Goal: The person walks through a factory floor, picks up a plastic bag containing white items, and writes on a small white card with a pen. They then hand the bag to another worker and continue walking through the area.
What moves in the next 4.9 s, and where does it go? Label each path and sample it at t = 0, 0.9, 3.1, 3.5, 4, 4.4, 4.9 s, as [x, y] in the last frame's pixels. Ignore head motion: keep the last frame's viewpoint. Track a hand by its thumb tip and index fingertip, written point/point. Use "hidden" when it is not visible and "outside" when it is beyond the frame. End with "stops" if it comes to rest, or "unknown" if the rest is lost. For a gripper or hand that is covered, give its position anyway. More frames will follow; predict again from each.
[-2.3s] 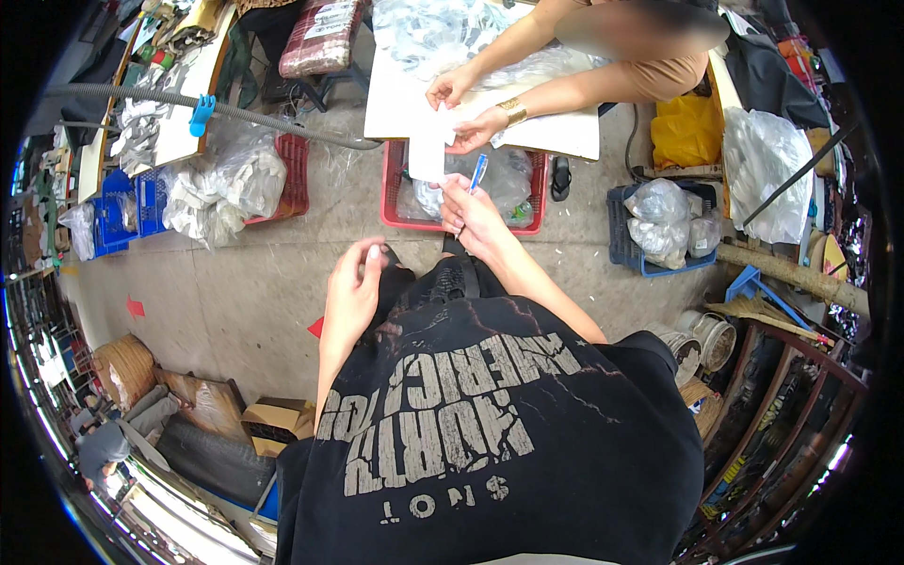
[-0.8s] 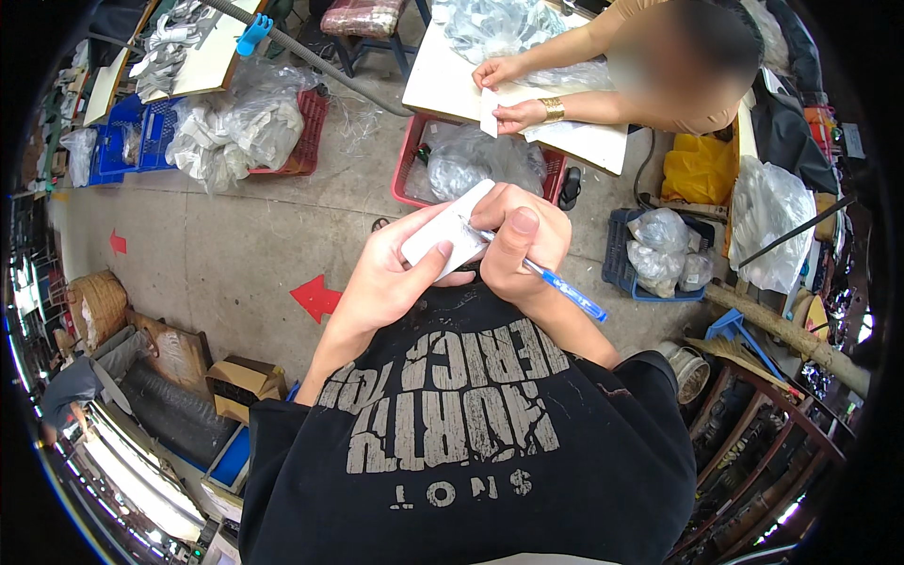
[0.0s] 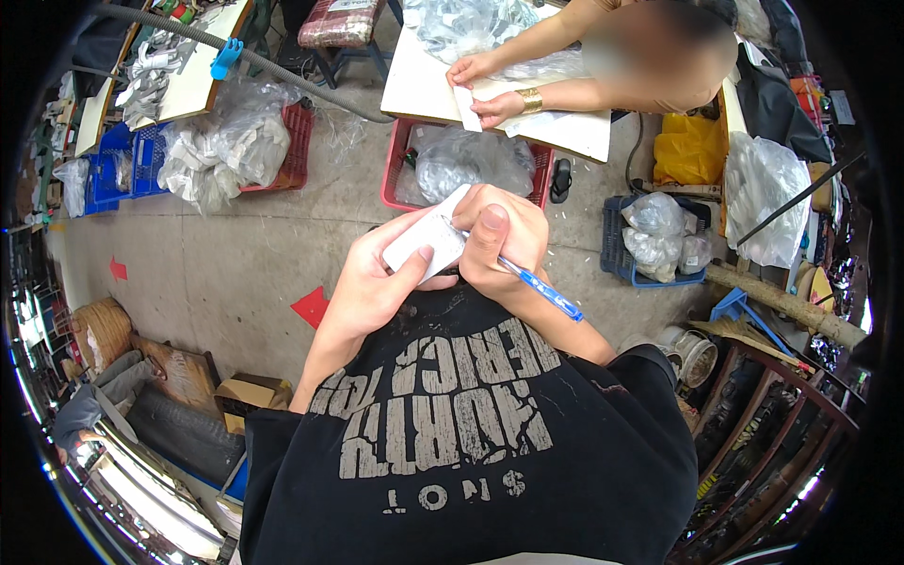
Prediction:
small white card: [427, 236] [426, 240] [430, 235] [431, 229] [431, 192] [446, 113] [479, 54]
blue ballpoint pen: [517, 271] [517, 277] [525, 269] [528, 255] [549, 235] [588, 230] [584, 240]
left hand: [431, 248]/[444, 210] [432, 249]/[444, 208] [432, 245]/[445, 204] [434, 238]/[448, 202] [419, 200]/[429, 177] [430, 118]/[432, 111] [444, 91]/[444, 90]
right hand: [481, 204]/[468, 224] [474, 203]/[470, 228] [495, 193]/[473, 219] [485, 182]/[475, 213] [536, 179]/[501, 210] [586, 182]/[549, 208] [581, 192]/[546, 216]

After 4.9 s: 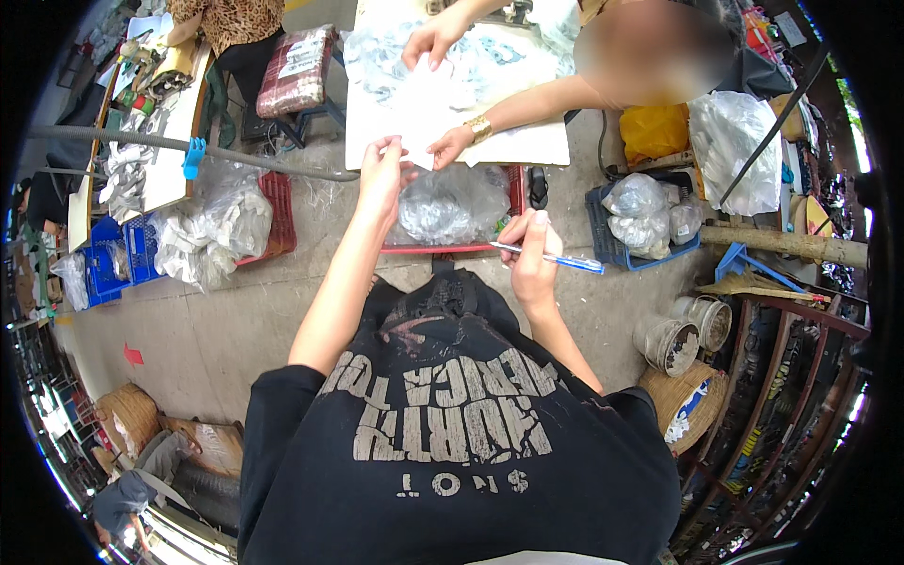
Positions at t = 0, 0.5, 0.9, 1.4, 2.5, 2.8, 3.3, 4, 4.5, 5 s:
blue ballpoint pen: [548, 257] [297, 261] [192, 364] [143, 356] [100, 390] [91, 386] [89, 378] [71, 370] stops
left hand: [395, 144]/[395, 141] [242, 292]/[250, 281] [176, 365]/[187, 361] [136, 362]/[144, 358] [98, 393]/[101, 394] [92, 394]/[94, 393] [99, 400]/[100, 396] [79, 389]/[78, 386] [74, 393]/[76, 391] [79, 397]/[80, 395]
right hand: [534, 214]/[508, 244] [293, 279]/[300, 272] [195, 372]/[200, 361] [142, 360]/[149, 354] [99, 391]/[103, 391] [92, 387]/[95, 384] [88, 378]/[91, 377] [70, 369]/[72, 369] [68, 375]/[71, 375] [67, 376]/[69, 375]

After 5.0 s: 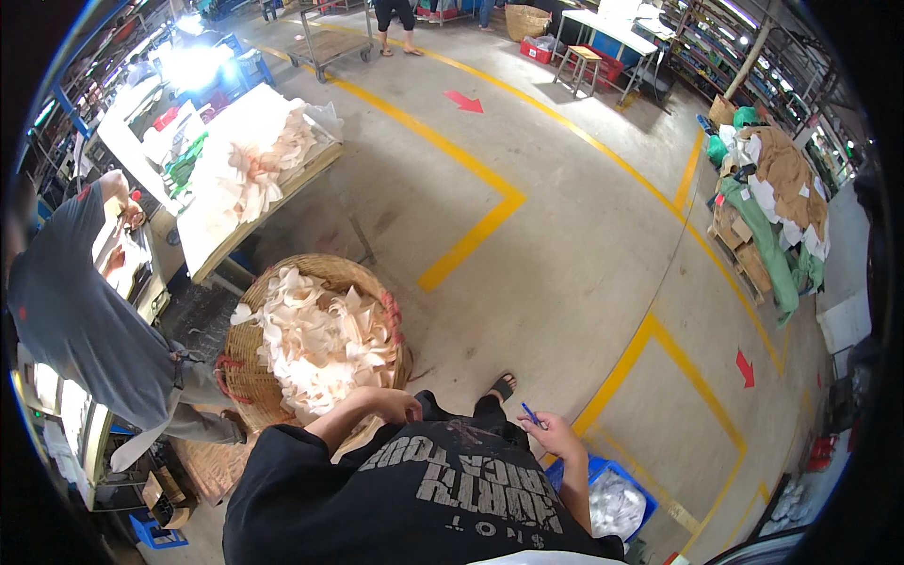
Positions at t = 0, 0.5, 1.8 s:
blue ballpoint pen: [534, 418] [572, 337] [580, 229]
left hand: [407, 431]/[415, 429] [429, 403]/[437, 400] [455, 266]/[460, 276]
right hand: [523, 422]/[520, 419] [569, 345]/[570, 352] [574, 230]/[578, 242]

